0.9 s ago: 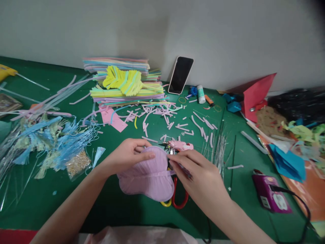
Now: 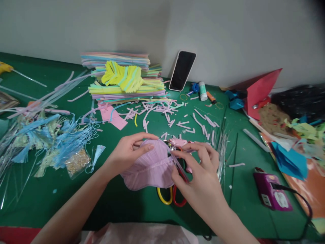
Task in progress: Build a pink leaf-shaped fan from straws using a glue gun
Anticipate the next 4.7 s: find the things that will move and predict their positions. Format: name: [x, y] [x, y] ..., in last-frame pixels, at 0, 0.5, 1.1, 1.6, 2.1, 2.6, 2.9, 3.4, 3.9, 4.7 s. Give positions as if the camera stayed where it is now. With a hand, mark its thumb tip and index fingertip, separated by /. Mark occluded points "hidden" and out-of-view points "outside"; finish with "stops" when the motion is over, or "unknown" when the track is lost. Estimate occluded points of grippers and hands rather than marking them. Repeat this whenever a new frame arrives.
pink leaf-shaped fan: [150, 167] [149, 167] [150, 168] [150, 169] [149, 170] [148, 170] [147, 173] [146, 177] [148, 176] [148, 174]
left hand: [156, 146]/[158, 140] [155, 145]/[156, 141] [156, 147]/[157, 142] [156, 147]/[157, 142] [155, 149]/[158, 144] [156, 149]/[157, 144] [157, 152]/[160, 148] [158, 157]/[163, 155] [161, 157]/[162, 144] [159, 154]/[159, 144]
right hand: [178, 163]/[173, 154] [180, 162]/[170, 157] [176, 161]/[171, 161] [178, 161]/[171, 163] [176, 158]/[169, 163] [173, 158]/[171, 163] [173, 163]/[170, 170] [173, 158]/[174, 161] [167, 163]/[170, 161] [187, 134]/[196, 151]

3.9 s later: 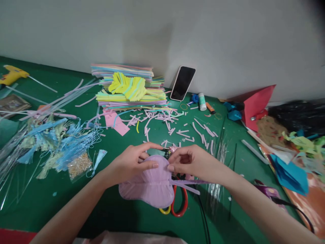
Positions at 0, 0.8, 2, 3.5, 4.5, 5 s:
pink leaf-shaped fan: [148, 182] [148, 180] [147, 175] [154, 190] [154, 200] [158, 203]
left hand: [161, 164]/[162, 152] [159, 161]/[160, 151] [154, 154]/[150, 152] [151, 138]/[152, 147] [148, 177]/[153, 163] [148, 179]/[152, 163]
right hand: [167, 170]/[170, 169] [186, 143]/[195, 160] [175, 166]/[167, 170] [177, 174]/[174, 181] [174, 178]/[168, 186] [172, 181]/[168, 191]

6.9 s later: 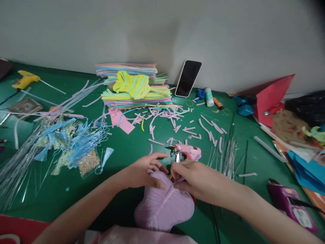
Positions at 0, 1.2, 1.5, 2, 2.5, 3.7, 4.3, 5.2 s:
pink leaf-shaped fan: [164, 202] [155, 151] [145, 154] [156, 143] stops
left hand: [165, 194]/[168, 157] [136, 143]/[141, 133] [136, 136]/[134, 127] [144, 133]/[148, 128] [157, 137]/[155, 132] [156, 137]/[155, 133] stops
right hand: [180, 181]/[175, 181] [180, 158]/[187, 160] [186, 168]/[183, 152] [170, 164]/[172, 153] [169, 163]/[171, 159] [173, 159]/[174, 160] [166, 165]/[167, 167] [166, 163]/[165, 165]

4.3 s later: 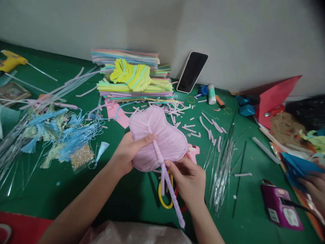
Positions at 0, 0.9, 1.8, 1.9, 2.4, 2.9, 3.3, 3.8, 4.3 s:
left hand: [156, 136]/[155, 131] [156, 135]/[154, 131] [158, 142]/[155, 138] [158, 142]/[156, 137] [157, 142]/[154, 137] [155, 140]/[153, 134] [155, 141]/[153, 134] [156, 141]/[154, 136] [157, 143]/[154, 138]
right hand: [164, 163]/[165, 165] [164, 161]/[163, 163] [163, 163]/[160, 162] [162, 164]/[160, 165] [163, 164]/[160, 161] [175, 156]/[173, 166] [181, 156]/[176, 167] [178, 157]/[178, 172] [187, 153]/[180, 159]

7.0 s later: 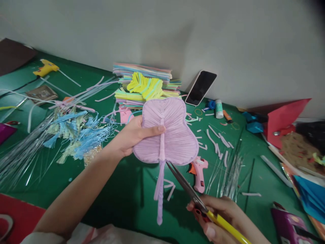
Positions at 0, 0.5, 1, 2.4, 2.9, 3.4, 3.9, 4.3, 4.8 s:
pink leaf-shaped fan: [164, 133] [164, 132] [164, 129] [167, 136] [167, 136] [164, 137] [155, 128] [167, 136] [171, 136]
scissors with red and yellow handles: hidden hidden [202, 206] [203, 187] [200, 184] [205, 178] [169, 191] stops
left hand: [167, 128]/[164, 122] [166, 129]/[163, 121] [167, 127]/[164, 118] [167, 128]/[166, 123] [170, 128]/[167, 123] [166, 129]/[162, 125] [156, 124]/[152, 114] [170, 133]/[165, 121] [175, 132]/[168, 121]

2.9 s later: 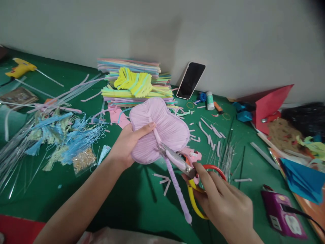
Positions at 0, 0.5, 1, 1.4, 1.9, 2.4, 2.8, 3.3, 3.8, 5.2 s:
pink leaf-shaped fan: [157, 132] [155, 133] [142, 125] [155, 132] [160, 132] [160, 132] [160, 131] [157, 132] [157, 136] [135, 158]
scissors with red and yellow handles: [194, 176] [199, 170] [166, 187] stops
left hand: [159, 124]/[156, 119] [156, 125]/[152, 121] [142, 120]/[139, 110] [157, 128]/[152, 116] [162, 127]/[156, 116] [162, 128]/[155, 117] [163, 130]/[156, 118] [161, 131]/[155, 121] [160, 134]/[155, 124] [139, 159]/[139, 143]
right hand: [195, 180]/[195, 163] [200, 176]/[201, 165] [177, 193]/[169, 182] [171, 170]/[171, 161] [173, 165]/[175, 156] [173, 165]/[179, 163] [172, 161]/[176, 162] [166, 161]/[168, 162] [166, 159]/[162, 158] [159, 177]/[157, 186]

